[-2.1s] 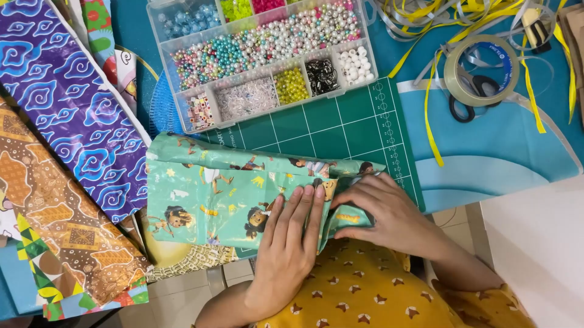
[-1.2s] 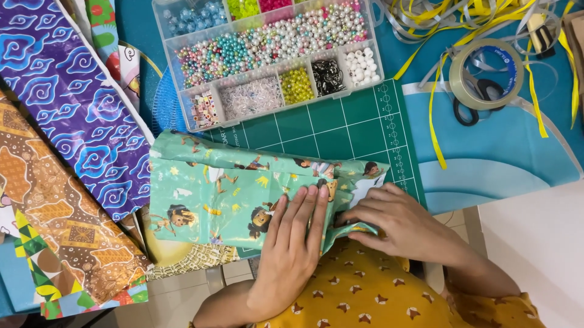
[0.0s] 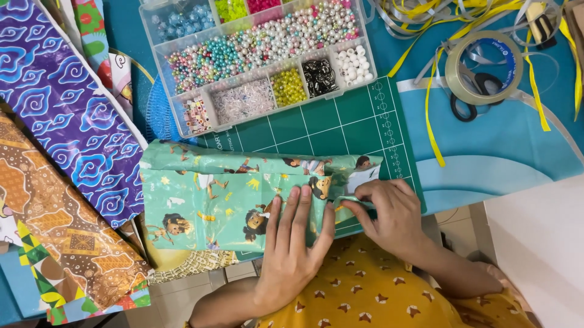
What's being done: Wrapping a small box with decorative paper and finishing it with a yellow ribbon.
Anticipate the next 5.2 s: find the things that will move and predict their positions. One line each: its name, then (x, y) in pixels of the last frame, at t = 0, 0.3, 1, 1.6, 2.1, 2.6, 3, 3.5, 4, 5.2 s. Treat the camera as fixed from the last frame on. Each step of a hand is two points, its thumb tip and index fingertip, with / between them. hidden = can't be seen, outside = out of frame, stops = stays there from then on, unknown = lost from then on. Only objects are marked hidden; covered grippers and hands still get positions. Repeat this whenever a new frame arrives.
left hand: (324, 220)/(332, 205) (336, 222)/(325, 207) (327, 221)/(325, 208) (322, 225)/(322, 196) (325, 225)/(329, 195) (322, 221)/(329, 193) (320, 226)/(331, 193) (319, 225)/(328, 194) (323, 225)/(332, 189) (323, 216)/(327, 181)
right hand: (343, 203)/(360, 196) (338, 222)/(341, 196) (328, 198)/(335, 197) (328, 216)/(341, 185) (332, 189)/(342, 175) (347, 226)/(336, 219) (339, 240)/(329, 223) (338, 243)/(328, 204) (367, 185)/(370, 178) (341, 199)/(342, 191)

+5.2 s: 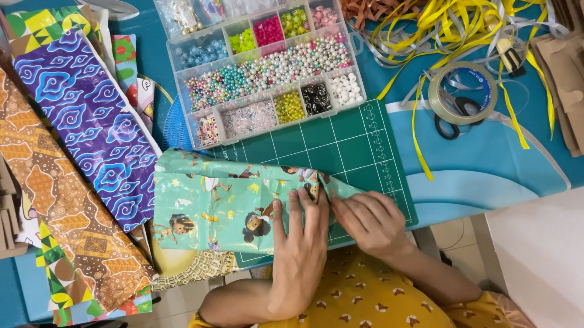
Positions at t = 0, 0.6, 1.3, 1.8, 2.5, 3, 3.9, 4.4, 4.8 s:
left hand: (316, 223)/(320, 190) (317, 221)/(320, 198) (308, 223)/(303, 206) (304, 232)/(302, 216) (300, 226)/(309, 206) (302, 227)/(308, 204) (309, 232)/(313, 219) (313, 221)/(309, 226) (311, 221)/(307, 228)
right hand: (333, 206)/(334, 199) (326, 214)/(330, 215) (310, 231)/(317, 233) (309, 249)/(317, 250) (338, 246)/(338, 243) (328, 260)/(344, 234) (313, 255)/(320, 221) (312, 250)/(332, 226) (310, 250)/(337, 235)

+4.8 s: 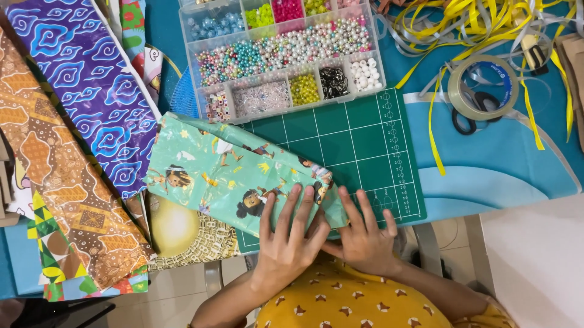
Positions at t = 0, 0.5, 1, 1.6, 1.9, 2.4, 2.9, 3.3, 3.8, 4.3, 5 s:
left hand: (323, 209)/(317, 216) (323, 213)/(317, 216) (314, 237)/(312, 230) (303, 232)/(308, 210) (301, 207)/(307, 187) (295, 220)/(306, 194) (297, 221)/(311, 197) (295, 225)/(308, 201) (294, 226)/(306, 201) (299, 226)/(309, 201) (295, 229)/(309, 202)
right hand: (316, 239)/(343, 226) (340, 238)/(357, 212) (345, 245)/(329, 218) (345, 246)/(337, 237) (340, 247)/(339, 240) (330, 249)/(335, 245) (349, 245)/(336, 236) (341, 229)/(324, 219) (330, 232)/(318, 228) (340, 245)/(330, 238) (321, 240)/(318, 233)

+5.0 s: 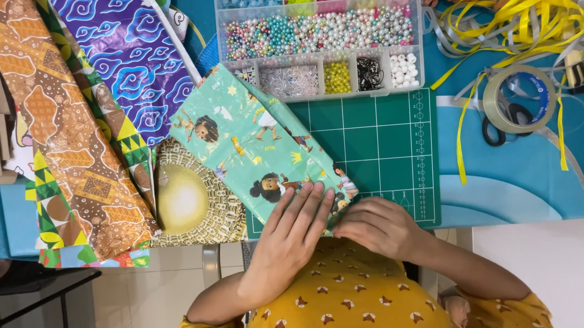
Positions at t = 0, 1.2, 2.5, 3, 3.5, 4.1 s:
left hand: (314, 220)/(331, 194) (312, 222)/(332, 195) (324, 227)/(319, 217) (326, 226)/(323, 217) (325, 224)/(323, 218) (325, 243)/(321, 217)
right hand: (336, 234)/(335, 227) (341, 254)/(340, 228) (342, 248)/(344, 237) (348, 237)/(339, 220) (348, 249)/(341, 240) (338, 253)/(331, 237)

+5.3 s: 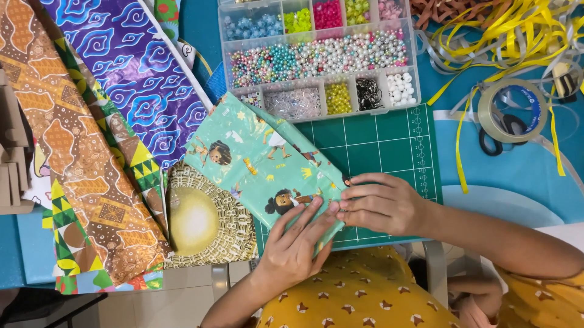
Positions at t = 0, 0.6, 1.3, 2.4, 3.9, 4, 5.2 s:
box wrapped in mint-green cartoon paper: (266, 171) (267, 172) (284, 174) (290, 176) stops
roll of clear tape: (512, 110) (512, 110) (528, 109) (373, 236) (385, 304) (367, 302) (350, 286)
left hand: (333, 235)/(331, 217) (338, 233)/(336, 215) (361, 211)/(376, 176) (392, 263)/(376, 199) (399, 323)/(428, 249) (390, 300)/(419, 236) (376, 299)/(380, 214)
right hand: (341, 221)/(342, 215) (338, 228)/(340, 217) (489, 125)/(510, 115) (408, 252)/(409, 211) (452, 260)/(458, 254) (437, 237)/(433, 228) (492, 146)/(519, 116)

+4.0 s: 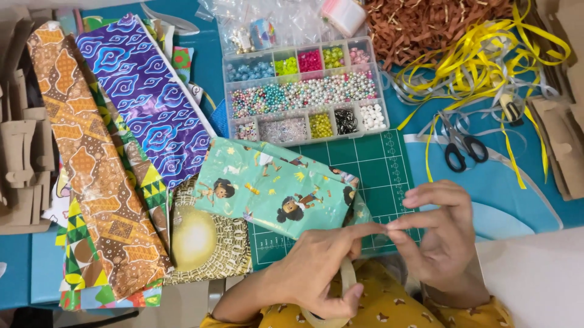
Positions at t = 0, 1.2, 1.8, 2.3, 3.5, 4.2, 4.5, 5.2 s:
roll of clear tape: (339, 290) (333, 265) (325, 272) (321, 287) (315, 281) (366, 256) (490, 123) (476, 132)
black-handled scissors: (457, 139) (462, 141) (468, 165) (388, 254) (445, 176) (441, 149) stops
small piece of clear tape: hidden hidden hidden hidden (340, 214) (328, 239) (354, 219) (371, 217)
left hand: (359, 286)/(381, 229) (340, 275)/(348, 212) (336, 270)/(344, 207) (337, 285)/(356, 217) (330, 282)/(342, 206) (363, 300)/(335, 237) (349, 257)/(354, 216) (343, 236)/(367, 214)
right hand: (396, 229)/(394, 223) (455, 163)/(474, 137) (473, 179)/(461, 159) (402, 279)/(377, 252) (441, 201)/(443, 171) (385, 306)/(368, 290) (462, 141)/(478, 134) (371, 228)/(372, 223)

